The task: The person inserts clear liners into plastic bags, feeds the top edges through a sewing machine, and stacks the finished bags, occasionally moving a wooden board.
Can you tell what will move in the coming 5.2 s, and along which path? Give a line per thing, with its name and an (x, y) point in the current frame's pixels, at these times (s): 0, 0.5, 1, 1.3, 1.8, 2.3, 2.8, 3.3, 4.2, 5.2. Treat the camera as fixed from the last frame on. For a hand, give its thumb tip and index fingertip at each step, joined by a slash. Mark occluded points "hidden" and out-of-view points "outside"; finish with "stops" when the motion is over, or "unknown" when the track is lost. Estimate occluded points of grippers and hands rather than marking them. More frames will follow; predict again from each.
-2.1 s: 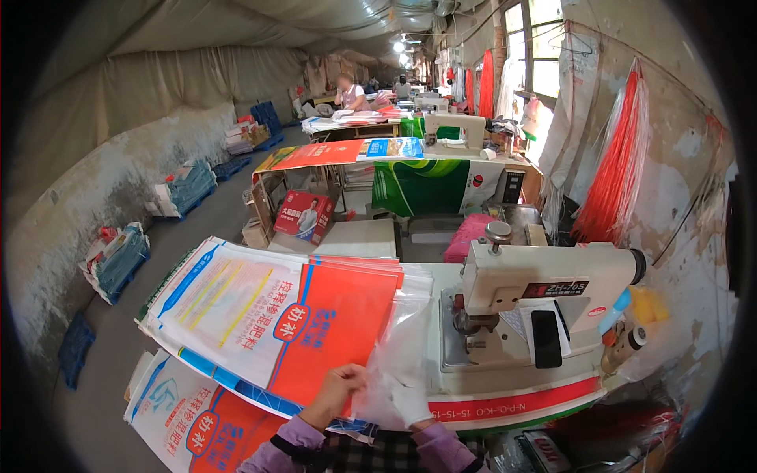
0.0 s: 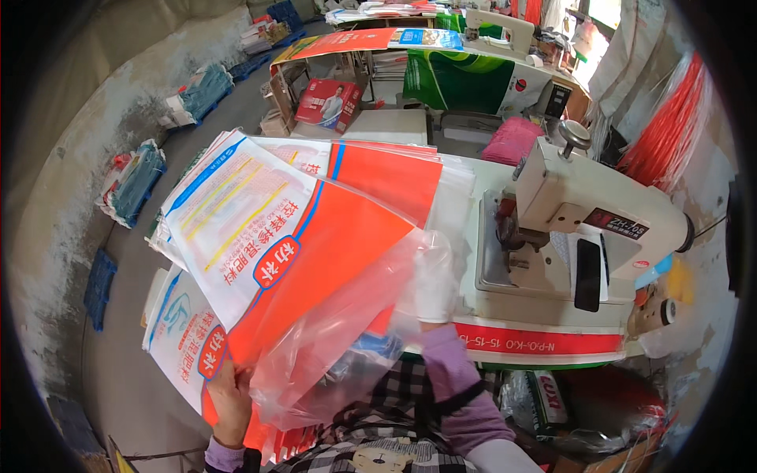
orange and white plastic bag with clear liner: (278, 263) (270, 268) (253, 297) (328, 244) (396, 279) (407, 264) (412, 208) (409, 244) (434, 194) (390, 246)
left hand: (251, 370)/(241, 375) (252, 374)/(251, 370) (158, 343)/(164, 337) (381, 164)/(393, 148) (470, 219)/(480, 223) (478, 228)/(483, 221) (412, 319)/(396, 322) (460, 374)/(460, 365) (470, 343)/(467, 326) (427, 409)/(425, 400)
right hand: (399, 268)/(425, 250) (416, 286)/(411, 280) (325, 336)/(314, 324) (453, 335)/(445, 322) (479, 387)/(495, 364) (476, 369)/(475, 356) (484, 285)/(483, 271) (475, 326)/(469, 308) (461, 293)/(469, 286) (460, 361)/(468, 339)

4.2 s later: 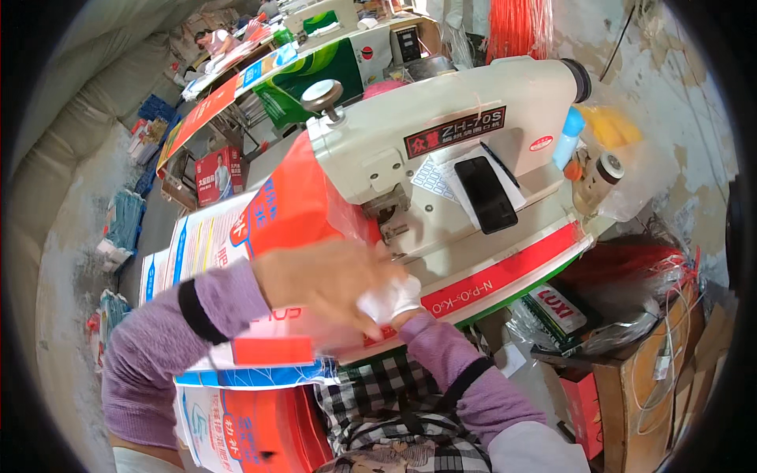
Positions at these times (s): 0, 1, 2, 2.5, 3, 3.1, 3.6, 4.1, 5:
orange and white plastic bag with clear liner: (278, 225) (265, 288) (255, 261) (261, 287) (256, 307) (254, 311) (262, 324) (252, 234) (202, 366)
left hand: (370, 337)/(364, 321) (382, 407)/(375, 400) (134, 256)/(142, 240) (212, 357)/(206, 325) (361, 255)/(360, 238) (372, 253)/(370, 236) (340, 411)/(343, 385) (216, 326)/(219, 311) (248, 472)/(250, 464)
right hand: (370, 285)/(377, 273) (388, 351)/(389, 326) (374, 301)/(378, 280) (370, 390)/(364, 381) (375, 384)/(383, 394) (374, 388)/(385, 395) (418, 374)/(419, 377) (340, 317)/(339, 309) (277, 316)/(261, 314)

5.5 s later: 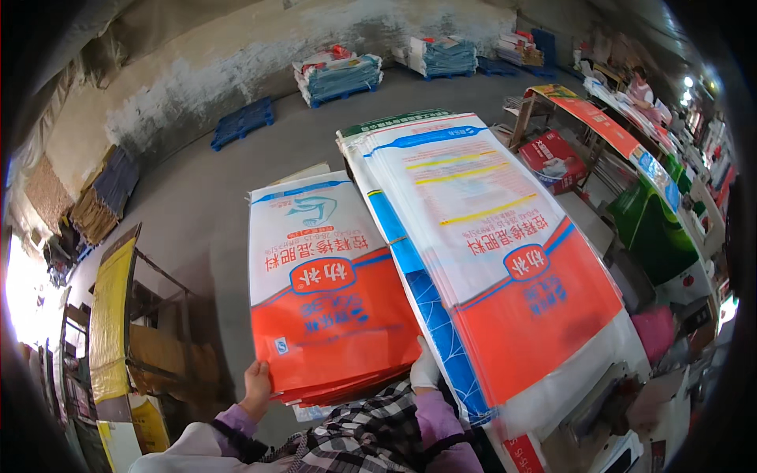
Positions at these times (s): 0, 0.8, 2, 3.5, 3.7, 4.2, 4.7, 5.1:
orange and white plastic bag with clear liner: (323, 276) (420, 414) stops
orange and white plastic bag with clear liner: (524, 260) (571, 303) (552, 272) (434, 276) (561, 324) (565, 395) (619, 351) (581, 373)
left hand: (266, 363)/(268, 356) (532, 388)/(529, 385) (526, 356)/(511, 356) (390, 180)/(407, 183) (605, 275)/(617, 274) (592, 376)/(595, 385) (557, 390)/(567, 382) (501, 464)/(488, 459)
right hand: (417, 356)/(419, 340) (557, 415)/(554, 413) (507, 379)/(510, 365) (456, 396)/(457, 386) (513, 444)/(527, 431) outside (557, 436)/(565, 427) (526, 439)/(529, 422)

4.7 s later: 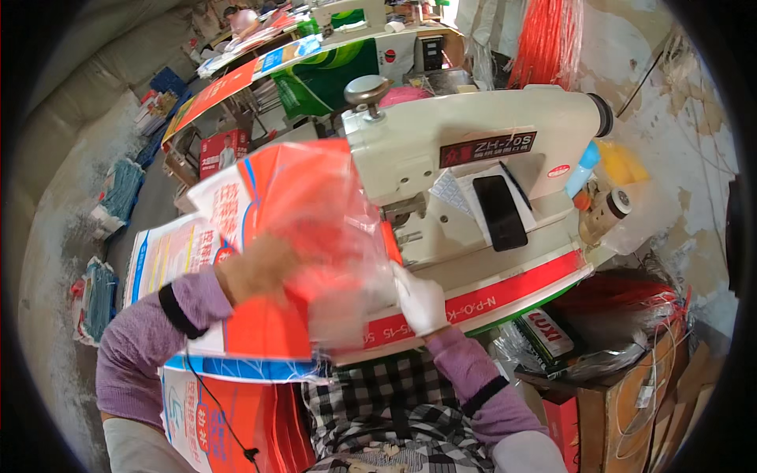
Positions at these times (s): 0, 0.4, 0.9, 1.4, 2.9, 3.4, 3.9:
orange and white plastic bag with clear liner: (284, 219) (274, 278) (296, 294) (314, 266) (266, 278) (282, 265) (289, 248)
left hand: (308, 294)/(314, 276) (358, 376)/(354, 383) (380, 424)/(367, 410) (308, 293)/(306, 268) (340, 332)/(337, 321) (330, 350)/(330, 350) (302, 310)/(328, 264)
right hand: (399, 281)/(396, 267) (370, 326)/(359, 315) (388, 373)/(397, 340) (400, 315)/(398, 279) (387, 358)/(376, 345) (384, 341)/(400, 296) (385, 277)/(396, 243)

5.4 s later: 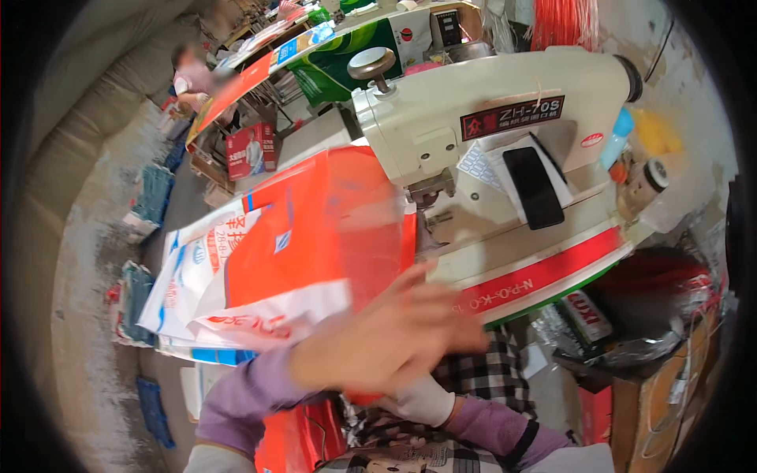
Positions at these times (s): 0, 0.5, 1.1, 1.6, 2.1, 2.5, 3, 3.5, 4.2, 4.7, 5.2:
orange and white plastic bag with clear liner: (272, 260) (289, 281) (301, 294) (276, 253) (297, 271) (278, 258) (270, 278) (282, 282) (259, 241) (210, 260) (232, 261)
left hand: (376, 288)/(396, 274) (402, 229)/(404, 210) (433, 359)/(444, 332) (418, 274)/(420, 252) (420, 365)/(391, 352) (406, 329)/(389, 298) (412, 375)/(405, 373) (387, 306)/(399, 286) (317, 357)/(324, 349) (269, 337)/(239, 302) (241, 306)/(239, 303)
right hand: (366, 396)/(360, 382) (389, 386)/(412, 392) (433, 377)/(444, 378) (410, 312)/(421, 306) (406, 388)/(406, 376) (430, 365)/(433, 364) (418, 352)/(406, 342) (432, 372)/(432, 365) (341, 285)/(330, 281) (356, 283)/(344, 254) (421, 290)/(409, 277)

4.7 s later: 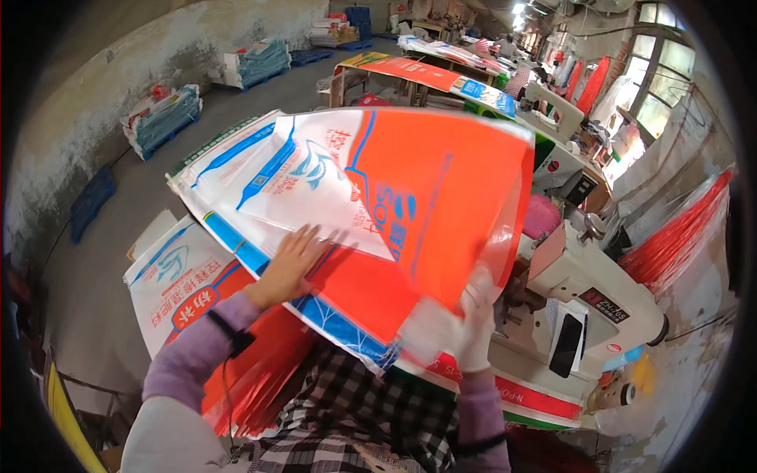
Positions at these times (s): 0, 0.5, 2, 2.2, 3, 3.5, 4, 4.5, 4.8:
orange and white plastic bag with clear liner: (367, 195) (349, 211) (290, 255) (296, 267) (233, 253) (187, 304) (215, 313) stops
orange and white plastic bag with clear liner: (325, 272) (325, 272) (325, 272) (325, 272) (325, 272) (325, 272) (325, 272) (365, 223) (370, 221)
left hand: (311, 284)/(325, 239) (304, 238)/(303, 233) (382, 273)/(379, 249) (384, 274)/(374, 244) (183, 359)/(194, 361) (192, 410)/(191, 404) (429, 334)/(423, 320) (418, 301)/(419, 301) (412, 290)/(408, 289)
right hand: (449, 314)/(459, 290) (445, 348)/(447, 333) (400, 342)/(406, 323) (405, 375)/(402, 376) (378, 318)/(374, 298) (314, 340)/(315, 332) (338, 417)/(335, 409) (426, 315)/(430, 317) (422, 312)/(437, 300)

